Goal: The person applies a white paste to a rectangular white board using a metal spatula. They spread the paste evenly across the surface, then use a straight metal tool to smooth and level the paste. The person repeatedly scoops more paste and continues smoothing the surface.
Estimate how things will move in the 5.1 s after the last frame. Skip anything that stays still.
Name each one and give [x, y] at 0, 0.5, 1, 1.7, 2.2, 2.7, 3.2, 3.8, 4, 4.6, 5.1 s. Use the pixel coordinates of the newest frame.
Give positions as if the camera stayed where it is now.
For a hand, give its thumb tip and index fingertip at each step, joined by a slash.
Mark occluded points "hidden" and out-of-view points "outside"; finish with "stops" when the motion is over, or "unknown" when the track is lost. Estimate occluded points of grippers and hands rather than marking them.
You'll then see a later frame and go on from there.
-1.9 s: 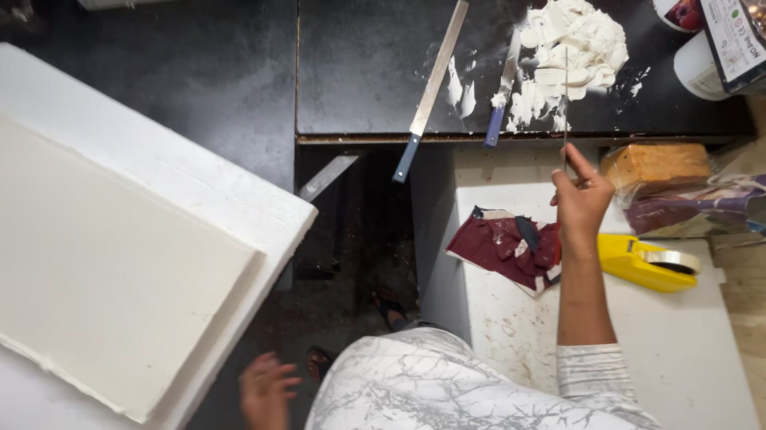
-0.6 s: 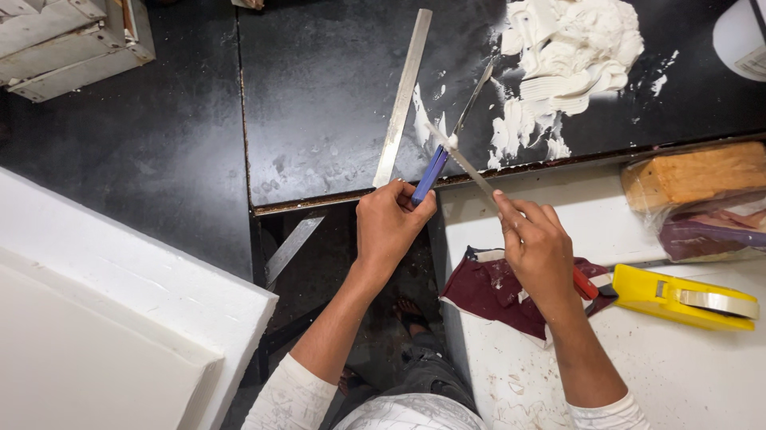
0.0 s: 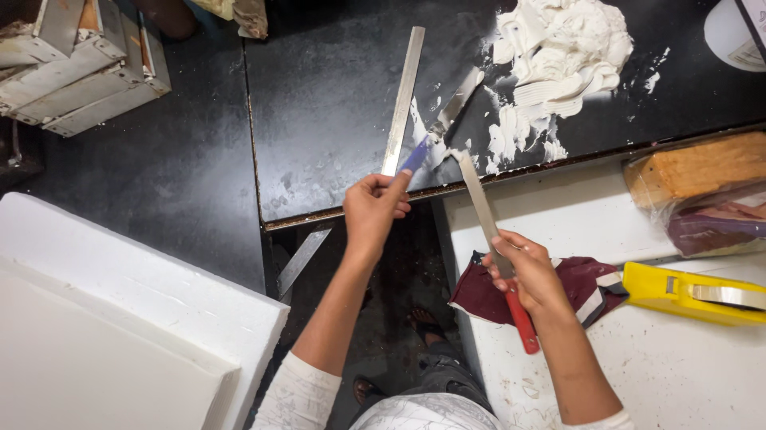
red-handled serrated knife: [497, 248] [481, 173] [493, 185] [468, 198] [519, 212] [505, 240] [433, 225] [252, 253] [257, 265] [216, 269] [72, 159]
purple-handled spatula: [436, 131] [429, 134] [410, 139] [391, 120] [420, 137] [429, 136] [433, 111] stops
white board with rectangular frosted slab: [72, 358] [72, 358] [72, 358] [72, 358] [72, 358] [72, 358] [72, 358] [72, 358] [57, 360] [63, 385] [41, 387]
left hand: [408, 172]/[405, 187] [399, 169]/[393, 185] [379, 174]/[375, 185] [339, 138]/[336, 143] [377, 171]/[369, 172] [402, 196]/[389, 184] [345, 317]/[340, 304] outside/[214, 423] outside/[217, 429] outside outside
right hand: [498, 238]/[492, 228] [475, 173]/[474, 151] [496, 191]/[496, 167] [467, 202]/[472, 177] [513, 214]/[504, 187] [502, 236]/[497, 211] [424, 228]/[428, 202] [251, 268]/[251, 254] [250, 283]/[252, 271] [206, 278]/[203, 268] [73, 172]/[89, 166]

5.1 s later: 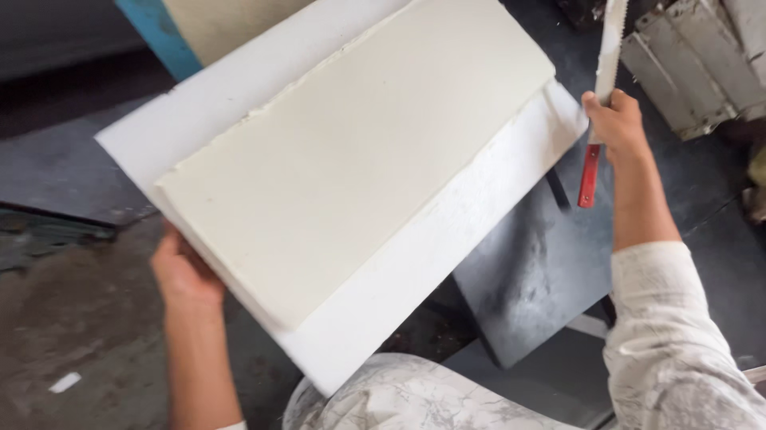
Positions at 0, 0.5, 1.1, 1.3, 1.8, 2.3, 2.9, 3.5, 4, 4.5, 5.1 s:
red-handled serrated knife: [603, 96] [635, 220] [647, 377] outside [269, 119] [228, 123] [310, 137] [390, 180] [471, 237] [573, 305] [677, 356]
white board with rectangular frosted slab: [359, 149] [389, 158] [506, 223] [495, 203] [494, 227] [491, 212] [467, 190] [428, 148] [418, 147] [418, 143] [411, 135]
left hand: [171, 218]/[195, 197] [182, 107]/[217, 106] [220, 120]/[265, 130] [193, 222]/[239, 214] [221, 218]/[229, 211] [221, 233]/[232, 222] [216, 237]/[229, 229] [251, 237]/[249, 222] [268, 234]/[256, 220] [268, 227]/[254, 217] [269, 225]/[271, 219]
right hand: [587, 100]/[592, 109] [623, 211]/[618, 216] outside [601, 354]/[606, 331] [250, 147]/[228, 152] [224, 147]/[218, 148] [294, 170]/[294, 162] [380, 203]/[373, 192] [476, 259]/[464, 243] [586, 339]/[573, 321] [734, 392]/[685, 356]

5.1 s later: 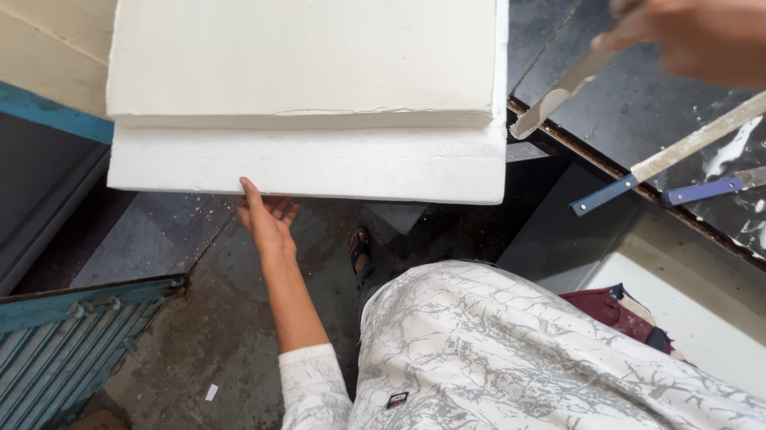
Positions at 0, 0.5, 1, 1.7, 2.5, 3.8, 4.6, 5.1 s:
red-handled serrated knife: [604, 50] outside outside [650, 30] [422, 97] [377, 109] [446, 56] [512, 5]
white board with rectangular frosted slab: [305, 42] [382, 68] [362, 65] [342, 48] [339, 45] [328, 74] [317, 86] [316, 90]
left hand: [246, 183]/[253, 187] [312, 184]/[316, 175] [353, 193]/[364, 181] [344, 208]/[310, 202] [307, 183]/[270, 186] [288, 205]/[275, 209] [285, 216]/[274, 218] [282, 218]/[275, 219]
right hand: [658, 39]/[611, 45] outside outside [623, 25]/[604, 14] [450, 123]/[411, 123] [413, 129]/[400, 129] [487, 62]/[477, 61] [541, 17]/[535, 8]

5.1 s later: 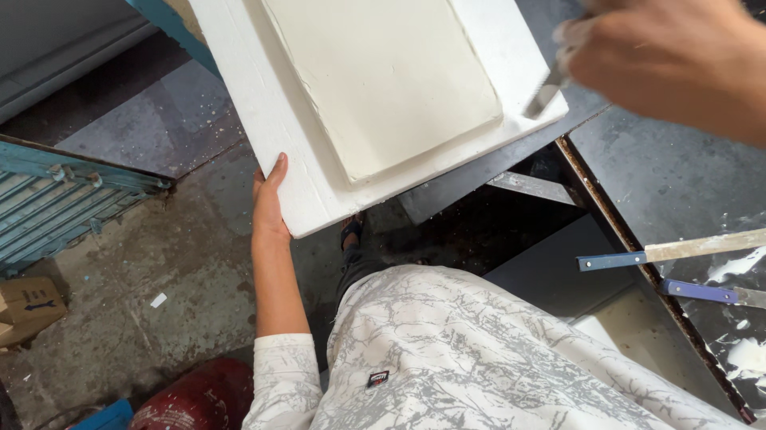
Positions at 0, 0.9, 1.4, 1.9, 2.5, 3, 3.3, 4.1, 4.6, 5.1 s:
red-handled serrated knife: [580, 42] [400, 99] [388, 114] [453, 81] [568, 37] [651, 156] [599, 255] [572, 260] [734, 370] [706, 410]
white board with rectangular frosted slab: [365, 48] [375, 52] [371, 74] [376, 69] [356, 69] [346, 24] outside outside [358, 42] [332, 41]
left hand: [284, 157]/[279, 156] [280, 151]/[271, 151] [280, 158]/[267, 157] [275, 159]/[268, 156] [267, 167]/[260, 167] [278, 162]/[278, 156] [281, 151]/[297, 145] [280, 162]/[301, 162] [317, 160]/[333, 157] [263, 201]/[257, 192]
right hand: [602, 65]/[601, 55] [427, 134]/[401, 127] [404, 137]/[391, 133] [482, 100]/[459, 96] [579, 55]/[556, 54] [653, 183]/[660, 151] [596, 250]/[608, 225] [568, 266]/[589, 241] [690, 375]/[752, 357] [695, 398]/[749, 376]

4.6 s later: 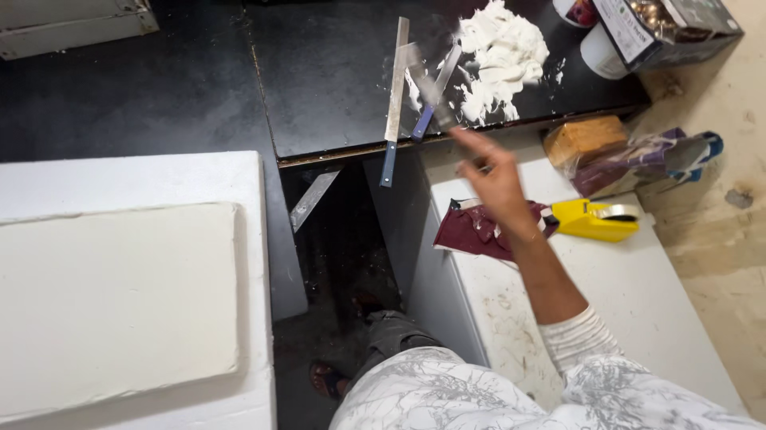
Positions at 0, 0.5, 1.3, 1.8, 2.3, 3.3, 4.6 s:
red-handled serrated knife: [464, 143] [494, 161] [192, 109] [215, 164] [199, 180] [205, 205] [388, 105]
white board with rectangular frosted slab: [78, 308] [56, 337] [76, 301] [91, 305] [98, 305] [114, 305] [8, 324]
left hand: [184, 396]/[192, 376] outside outside outside outside outside outside
right hand: [464, 166]/[458, 132] [487, 164]/[478, 132] [219, 93]/[191, 141] [235, 133]/[218, 178] [226, 141]/[217, 179] [224, 172]/[215, 181] [377, 100]/[364, 77]

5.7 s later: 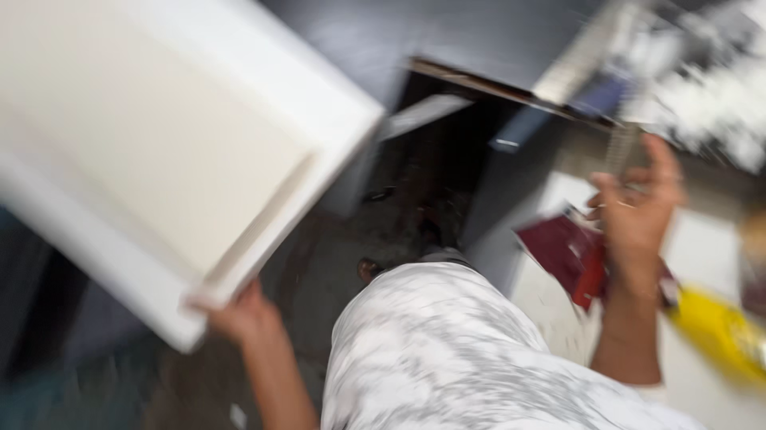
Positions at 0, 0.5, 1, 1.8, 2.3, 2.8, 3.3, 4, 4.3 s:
red-handled serrated knife: [610, 197] [96, 146] outside [36, 54] outside [20, 292] [73, 260] [175, 146] [320, 83]
white board with rectangular frosted slab: [132, 113] [104, 134] [111, 144] [83, 131] [104, 145] [106, 148] [138, 140] [145, 168] [152, 165]
left hand: [186, 303]/[206, 270] [82, 316]/[107, 309] [128, 354]/[141, 327] [119, 369]/[120, 318] [151, 333]/[164, 302] [141, 324]/[164, 292] [144, 324]/[167, 296] [131, 345]/[149, 310] [179, 381]/[186, 310]
right hand: [604, 177]/[643, 140] [125, 153]/[86, 159] outside [64, 103]/[48, 139] [46, 319]/[69, 324] [61, 311]/[83, 297] [108, 284]/[120, 265] [209, 159]/[215, 191] [315, 100]/[285, 105]

